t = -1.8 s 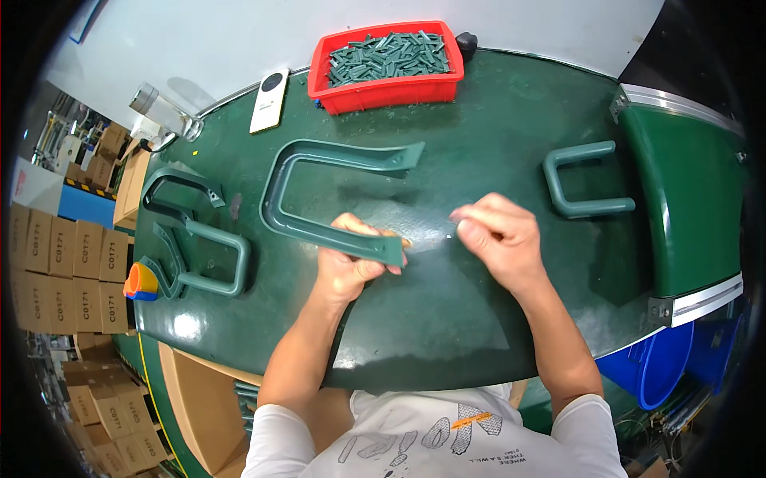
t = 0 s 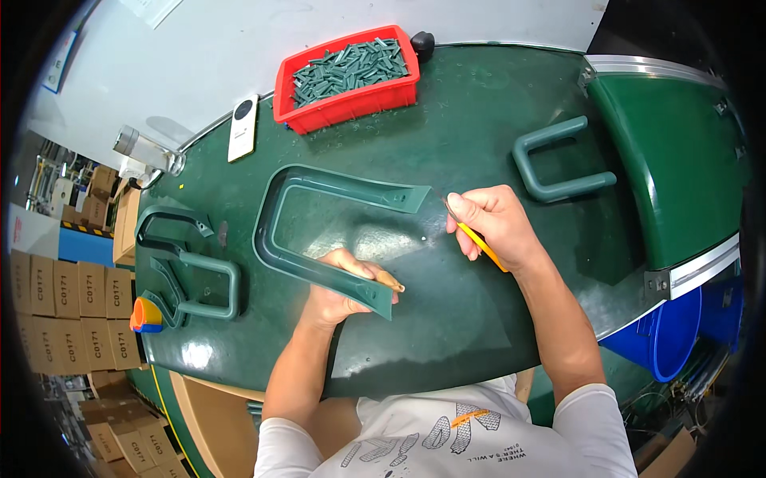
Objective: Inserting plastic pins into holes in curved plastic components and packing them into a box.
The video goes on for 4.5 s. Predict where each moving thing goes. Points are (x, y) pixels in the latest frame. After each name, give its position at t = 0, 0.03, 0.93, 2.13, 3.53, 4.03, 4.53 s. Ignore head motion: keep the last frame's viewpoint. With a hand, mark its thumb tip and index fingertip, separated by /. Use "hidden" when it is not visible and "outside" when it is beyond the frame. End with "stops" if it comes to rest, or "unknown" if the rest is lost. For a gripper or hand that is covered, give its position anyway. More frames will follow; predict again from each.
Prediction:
green U-shaped plastic handle: (268, 217) (268, 218) (201, 310) (319, 463) (327, 477) stops
yellow-handled trimming knife: (476, 239) (476, 239) (515, 221) (525, 188) hidden hidden (486, 165)
left hand: (369, 310)/(366, 276) (369, 310)/(366, 276) (316, 341)/(295, 320) (342, 454)/(357, 460) outside outside outside
right hand: (452, 195)/(456, 232) (451, 195)/(456, 232) (512, 158)/(501, 187) (511, 136)/(502, 156) (491, 127)/(482, 148) (481, 129)/(475, 151) (477, 131)/(473, 153)

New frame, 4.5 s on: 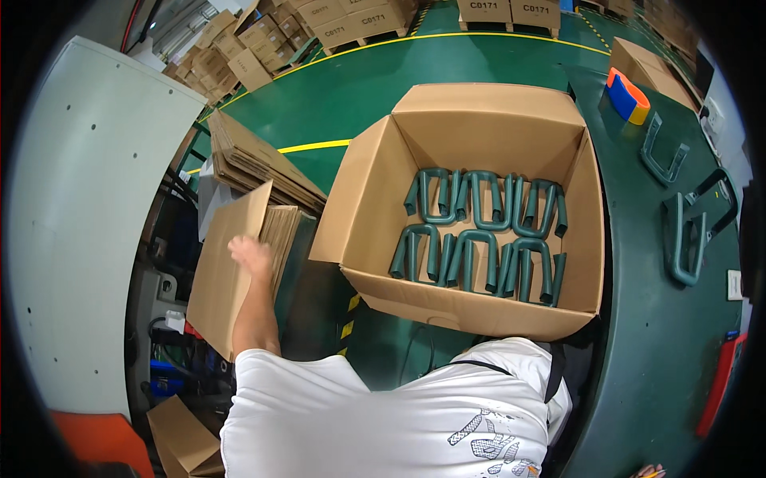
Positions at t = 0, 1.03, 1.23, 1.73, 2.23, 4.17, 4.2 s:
yellow-handled trimming knife: (647, 472) outside outside (646, 466) hidden hidden hidden
flat cardboard divider sheet: (227, 269) (491, 211) (499, 218) (493, 228) (509, 226) stops
left hand: (256, 245)/(252, 242) (487, 295)/(486, 288) (501, 270)/(513, 250) (528, 248)/(537, 226) (628, 256)/(647, 257) (706, 369)/(709, 360) (708, 369)/(711, 359)

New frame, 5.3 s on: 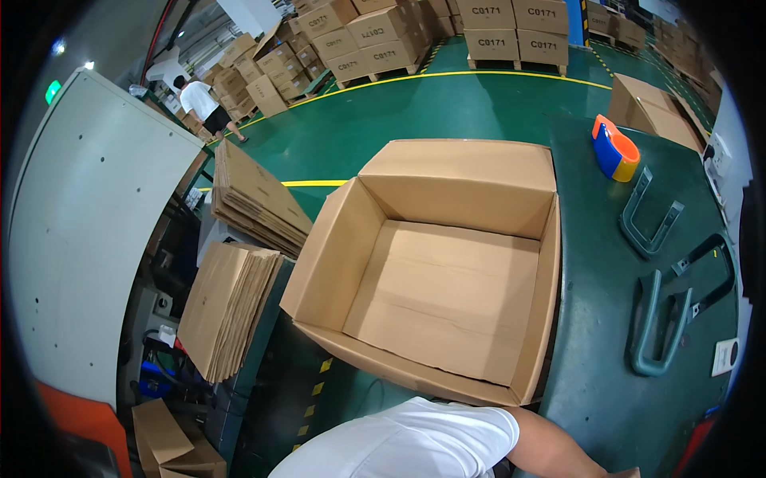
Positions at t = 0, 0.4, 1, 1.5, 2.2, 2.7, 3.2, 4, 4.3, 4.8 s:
green U-shaped plastic handle: outside outside outside outside (678, 431) (675, 438) (690, 410) (688, 414) stops

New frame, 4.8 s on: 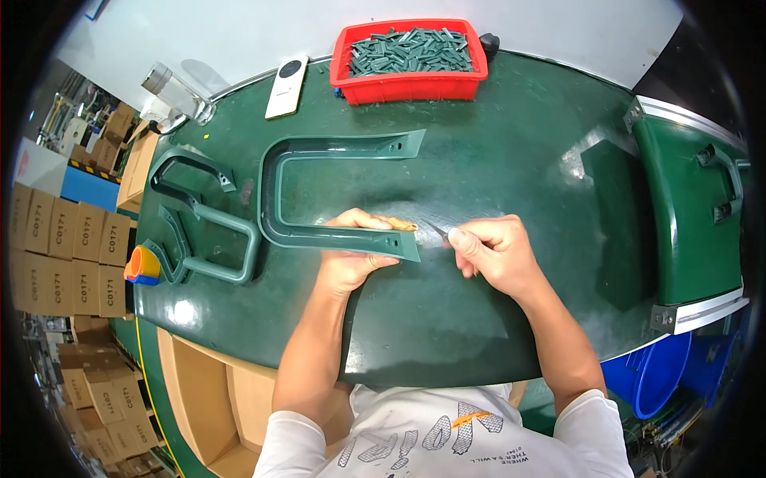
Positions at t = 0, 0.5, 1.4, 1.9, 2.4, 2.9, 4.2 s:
green U-shaped plastic handle: (270, 194) (273, 189) (284, 185) (285, 186) (277, 184) (293, 184) (308, 185)
yellow-handled trimming knife: (461, 243) (456, 262) (460, 232) (465, 226) (460, 241) (485, 204) (508, 222)
left hand: (401, 262)/(385, 227) (402, 262)/(388, 226) (388, 239)/(381, 207) (394, 236)/(384, 208) (399, 266)/(387, 227) (407, 285)/(403, 242) (409, 297)/(410, 254)
right hand: (448, 234)/(449, 248) (439, 258)/(456, 279) (444, 237)/(450, 223) (455, 220)/(460, 214) (445, 244)/(448, 234) (474, 204)/(478, 197) (498, 178)/(489, 204)

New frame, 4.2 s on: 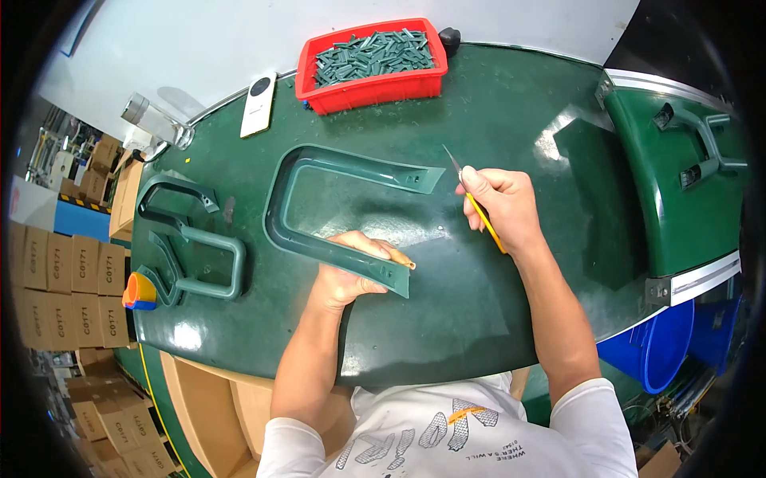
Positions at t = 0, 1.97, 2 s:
green U-shaped plastic handle: (280, 198) (296, 196) (296, 196)
yellow-handled trimming knife: (481, 213) (431, 245) (431, 244)
left hand: (387, 297)/(384, 254) (313, 236)/(337, 236) (313, 235)/(336, 236)
right hand: (465, 170)/(461, 197) (409, 250)/(408, 242) (408, 249)/(408, 242)

